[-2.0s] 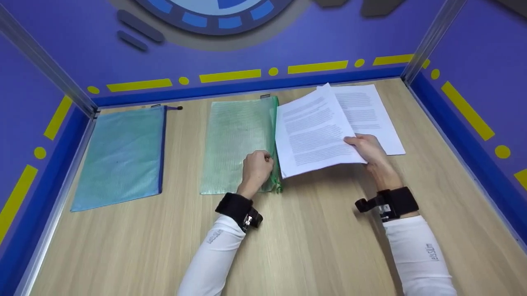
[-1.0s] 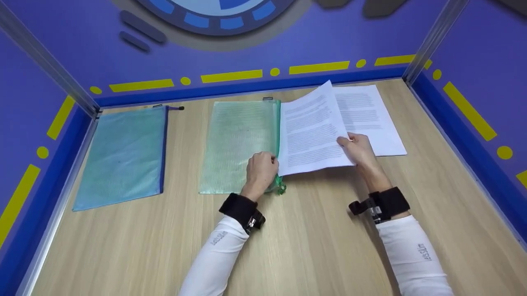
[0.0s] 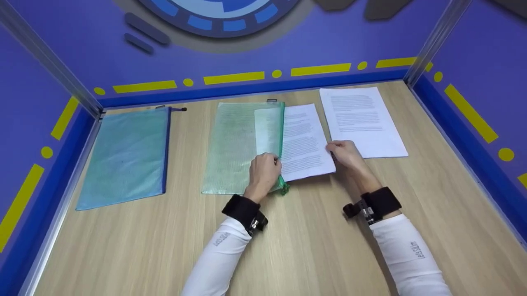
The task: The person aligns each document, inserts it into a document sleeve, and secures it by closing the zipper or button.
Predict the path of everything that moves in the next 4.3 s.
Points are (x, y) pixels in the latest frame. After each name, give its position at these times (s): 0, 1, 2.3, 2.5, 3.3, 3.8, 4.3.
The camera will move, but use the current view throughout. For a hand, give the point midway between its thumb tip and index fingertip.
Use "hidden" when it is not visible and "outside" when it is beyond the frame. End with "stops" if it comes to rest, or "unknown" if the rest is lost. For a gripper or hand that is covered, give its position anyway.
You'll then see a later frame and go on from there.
printed white document: (293, 141) (272, 142) (252, 147) stops
left hand: (279, 167) (283, 166) (290, 165) (292, 164) (292, 181) (292, 188) (291, 190)
right hand: (328, 150) (308, 157) (289, 165) (292, 164) (304, 157) (309, 156) (310, 155)

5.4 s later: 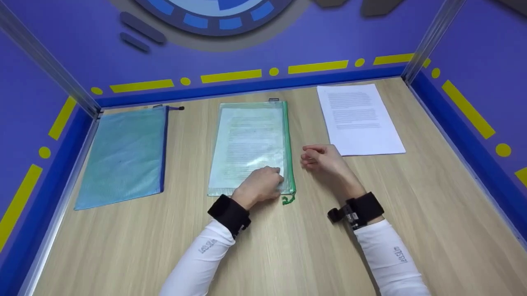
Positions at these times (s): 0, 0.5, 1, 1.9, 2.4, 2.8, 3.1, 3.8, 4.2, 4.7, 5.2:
printed white document: (249, 147) (249, 147) (248, 146) (246, 142) (248, 141) (250, 141) (258, 138) (269, 132) (267, 132) (265, 133) (261, 127)
green mesh zipper pouch: (251, 148) (251, 148) (250, 146) (249, 143) (250, 143) (252, 143) (259, 139) (270, 134) (268, 134) (266, 134) (262, 128)
left hand: (280, 192) (282, 190) (283, 176) (276, 167) (276, 168) (278, 168) (274, 165) (247, 155) (231, 153) (222, 150) (230, 148)
right hand: (307, 153) (307, 154) (298, 162) (286, 171) (292, 161) (295, 159) (303, 155) (321, 147) (334, 144) (342, 139) (321, 142)

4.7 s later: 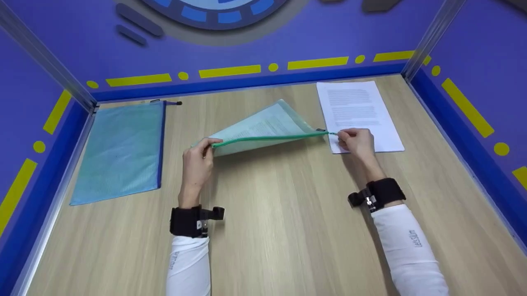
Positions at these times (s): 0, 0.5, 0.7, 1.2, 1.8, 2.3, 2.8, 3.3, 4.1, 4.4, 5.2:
printed white document: (263, 129) (260, 123) (261, 127) (266, 136) (270, 131) (270, 132) (271, 146) (270, 145) (277, 134) (280, 132) (288, 130)
green mesh zipper pouch: (264, 131) (261, 124) (263, 129) (268, 137) (272, 131) (273, 132) (273, 146) (271, 145) (278, 134) (282, 132) (289, 130)
left hand: (220, 146) (228, 144) (244, 149) (281, 170) (253, 156) (237, 158) (241, 167) (254, 184) (265, 176) (269, 172) (275, 170)
right hand: (341, 136) (320, 139) (308, 142) (290, 148) (303, 147) (306, 146) (309, 149) (301, 171) (307, 167) (311, 163) (318, 159)

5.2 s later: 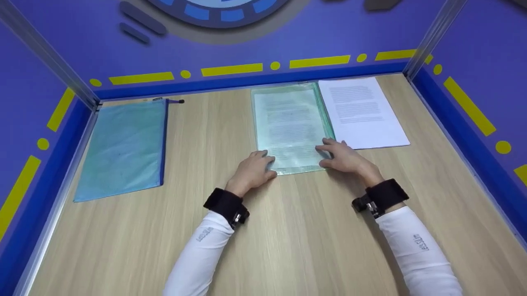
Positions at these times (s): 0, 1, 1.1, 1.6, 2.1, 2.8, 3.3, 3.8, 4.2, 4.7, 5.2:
green mesh zipper pouch: (291, 128) (299, 119) stops
blue mesh zipper pouch: (125, 147) (124, 147) (126, 147) (153, 150) (185, 152) (184, 151) (185, 150) (194, 150) (204, 150) (216, 149) (230, 155)
left hand: (277, 168) (175, 169) (176, 169) (206, 167) (238, 170) (214, 186) (216, 186) (227, 182) (240, 171) (253, 169) (274, 179)
right hand: (320, 158) (304, 161) (303, 160) (300, 162) (299, 164) (298, 164) (296, 165) (296, 162) (294, 155) (284, 155) (281, 160)

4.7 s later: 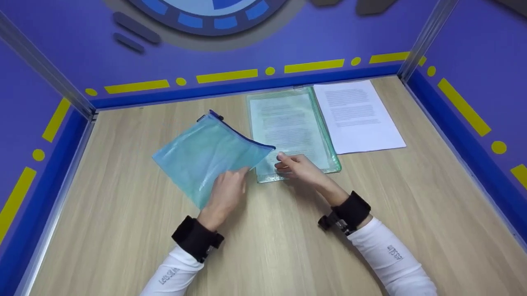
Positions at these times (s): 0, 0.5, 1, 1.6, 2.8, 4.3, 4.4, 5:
blue mesh zipper pouch: (211, 157) (225, 163) (242, 169) (257, 167) (277, 173) (271, 177) (269, 175) (269, 170)
left hand: (250, 176) (271, 185) (277, 180) (240, 156) (222, 167) (223, 152) (220, 150) (227, 142)
right hand: (280, 161) (277, 165) (291, 154) (305, 149) (325, 146) (319, 141) (320, 139) (304, 142)

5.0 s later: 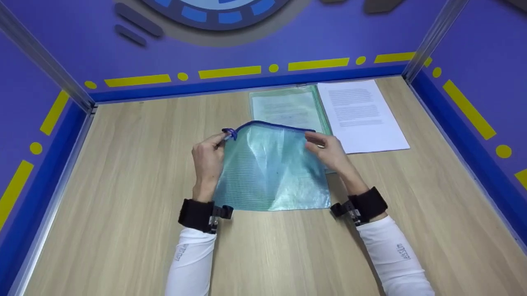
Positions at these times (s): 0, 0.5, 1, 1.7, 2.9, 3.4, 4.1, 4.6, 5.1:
blue mesh zipper pouch: (271, 169) (275, 174) (277, 175) (278, 178) (280, 178) (281, 179) (277, 177) (273, 178) (272, 178)
left hand: (230, 139) (238, 147) (241, 148) (247, 147) (246, 146) (243, 147) (227, 145) (220, 146) (219, 146)
right hand: (307, 142) (279, 149) (253, 149) (251, 150) (270, 136) (287, 133) (312, 130) (330, 133) (337, 134)

